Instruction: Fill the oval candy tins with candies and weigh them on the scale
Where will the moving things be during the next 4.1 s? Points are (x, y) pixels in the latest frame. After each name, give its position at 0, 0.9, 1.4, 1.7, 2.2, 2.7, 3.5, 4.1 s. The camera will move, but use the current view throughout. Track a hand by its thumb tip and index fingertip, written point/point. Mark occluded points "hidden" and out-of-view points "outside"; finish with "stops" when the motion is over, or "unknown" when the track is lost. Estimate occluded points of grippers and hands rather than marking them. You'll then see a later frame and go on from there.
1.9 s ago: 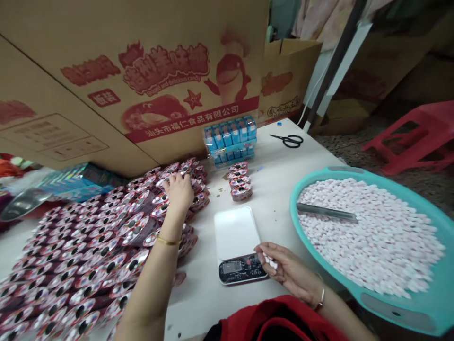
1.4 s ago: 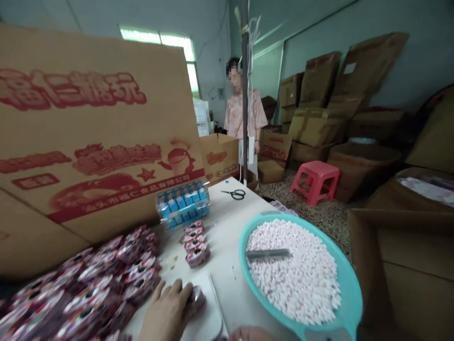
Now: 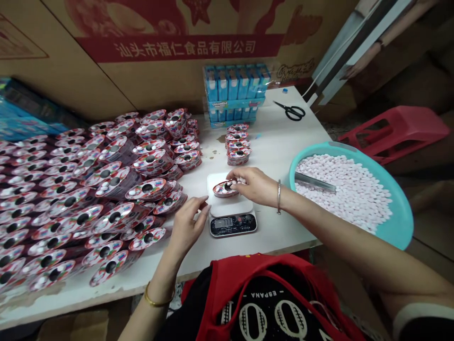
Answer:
handful of white candies: (233, 182) (263, 178) (249, 180) (229, 180) hidden hidden hidden hidden
left hand: (209, 207)/(210, 198) (211, 206)/(210, 191) (229, 201)/(229, 184) (219, 196)/(218, 182) (210, 200)/(210, 188) (225, 204)/(226, 188) (231, 194)/(237, 178) (232, 195)/(232, 175)
right hand: (234, 185)/(228, 181) (261, 178)/(259, 172) (245, 178)/(247, 181) (228, 180)/(225, 182) (286, 163)/(281, 163) (304, 204)/(307, 204) (305, 202)/(308, 204) (305, 200)/(308, 202)

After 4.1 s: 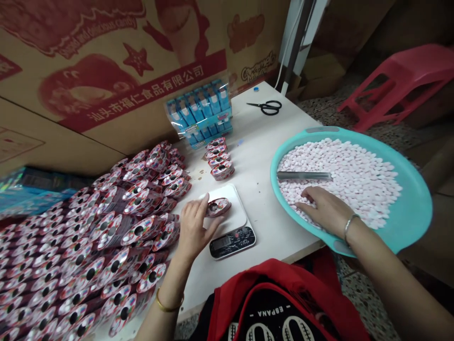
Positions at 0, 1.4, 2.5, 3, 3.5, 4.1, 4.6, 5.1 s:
oval candy tin: (217, 207) (229, 177) stops
oval candy tin: hidden (178, 187) (208, 229) stops
handful of white candies: hidden hidden hidden hidden hidden (211, 216) (206, 225) (199, 225)
left hand: (218, 216)/(212, 197) (176, 187)/(180, 184) (206, 242)/(212, 232) (192, 253)/(192, 239) (202, 241)/(194, 224) (194, 253)/(196, 242) stops
right hand: (297, 200)/(303, 201) (246, 213)/(244, 204) (237, 211)/(235, 209) (286, 199)/(286, 192) (306, 202)/(303, 200) (202, 223)/(205, 216) (206, 226)/(201, 226) (196, 225)/(197, 226)

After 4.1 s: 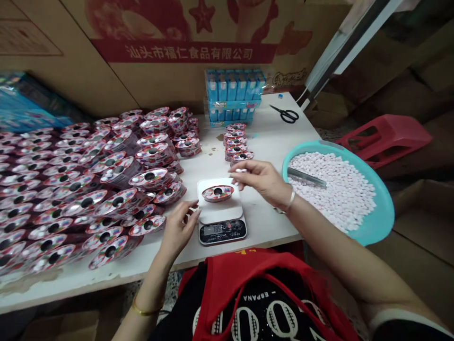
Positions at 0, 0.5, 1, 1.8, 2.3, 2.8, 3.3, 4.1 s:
oval candy tin: (218, 193) (218, 193) (218, 193) (218, 193) (218, 193) (218, 193) (218, 193) (247, 173)
handful of white candies: (239, 171) (219, 187) (216, 183) (215, 184) (214, 185) hidden hidden hidden
left hand: (199, 210)/(200, 203) (198, 212)/(201, 206) (196, 211)/(198, 206) (200, 206)/(202, 201) (199, 205)/(202, 201) (197, 205)/(199, 201) (197, 201)/(198, 195) (247, 180)/(249, 167)
right hand: (232, 174)/(231, 172) (219, 188)/(213, 187) (214, 182)/(214, 183) (216, 182)/(212, 180) (217, 181)/(213, 178) (228, 178)/(237, 185) (265, 170)/(261, 158) (322, 186)/(322, 182)

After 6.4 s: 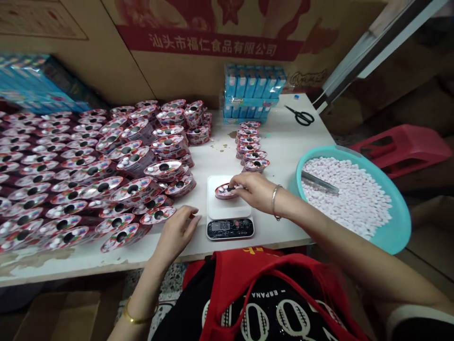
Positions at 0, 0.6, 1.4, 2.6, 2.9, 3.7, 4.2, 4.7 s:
oval candy tin: (228, 190) (228, 190) (228, 190) (228, 190) (228, 190) (269, 177) (262, 174) (262, 174)
oval candy tin: hidden hidden hidden hidden hidden hidden (200, 116) (233, 163)
handful of white candies: (236, 187) (234, 173) (234, 184) (255, 186) (250, 181) (272, 210) (274, 216) hidden
left hand: (200, 216)/(199, 213) (201, 213)/(202, 212) (210, 209)/(212, 192) (220, 199)/(221, 180) (203, 198)/(204, 185) (267, 184)/(270, 174) (208, 111)/(201, 97) (242, 162)/(242, 154)
right hand: (235, 188)/(229, 189) (233, 175)/(231, 178) (235, 182)/(230, 186) (253, 183)/(254, 185) (246, 180)/(246, 181) (269, 204)/(264, 208) (269, 203)/(265, 207) (329, 193)/(327, 194)

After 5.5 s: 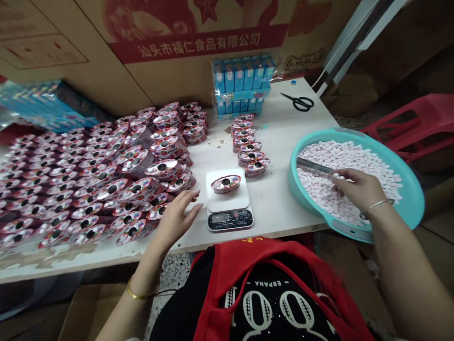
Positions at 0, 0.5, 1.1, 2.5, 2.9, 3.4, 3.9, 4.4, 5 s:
oval candy tin: (226, 184) (226, 184) (226, 184) (226, 184) (227, 182) (270, 177) (261, 174) stops
oval candy tin: hidden hidden hidden hidden hidden hidden hidden (202, 132) (221, 172)
handful of white candies: (339, 177) (283, 163) (226, 179) hidden hidden (273, 210) (269, 206) (278, 205) (272, 203)
left hand: (201, 204)/(202, 193) (201, 206)/(202, 196) (205, 209)/(208, 199) (213, 199)/(213, 182) (225, 199)/(227, 184) (266, 184)/(266, 172) (202, 130)/(203, 130) (202, 125)/(200, 120) (222, 173)/(216, 175)
right hand: (332, 177)/(331, 176) (275, 165)/(276, 159) (228, 180)/(220, 180) (240, 192)/(231, 181) (230, 193)/(221, 178) (267, 200)/(265, 204) (265, 204)/(263, 201) (276, 200)/(271, 199) (263, 202)/(258, 200)

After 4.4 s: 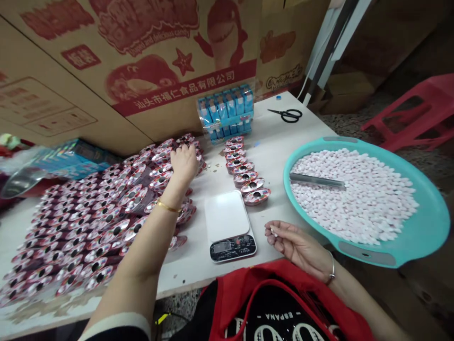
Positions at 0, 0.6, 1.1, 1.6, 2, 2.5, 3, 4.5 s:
oval candy tin: (196, 163) (217, 200) (219, 212) (219, 212) (219, 212) (219, 212) (219, 212) (207, 157)
handful of white candies: (274, 233) (268, 231) (224, 208) (229, 205) (233, 203) hidden hidden hidden
left hand: (195, 158)/(193, 152) (217, 203)/(212, 205) (199, 229)/(197, 224) (199, 241)/(200, 238) (203, 241)/(205, 239) (202, 242)/(203, 239) (208, 167)/(208, 162) (207, 157)/(207, 152)
right hand: (271, 228)/(267, 226) (257, 233)/(255, 228) (224, 210)/(221, 212) (220, 207)/(218, 210) (227, 202)/(233, 202) (215, 210)/(214, 208) (281, 190)/(281, 187) (296, 195)/(291, 191)

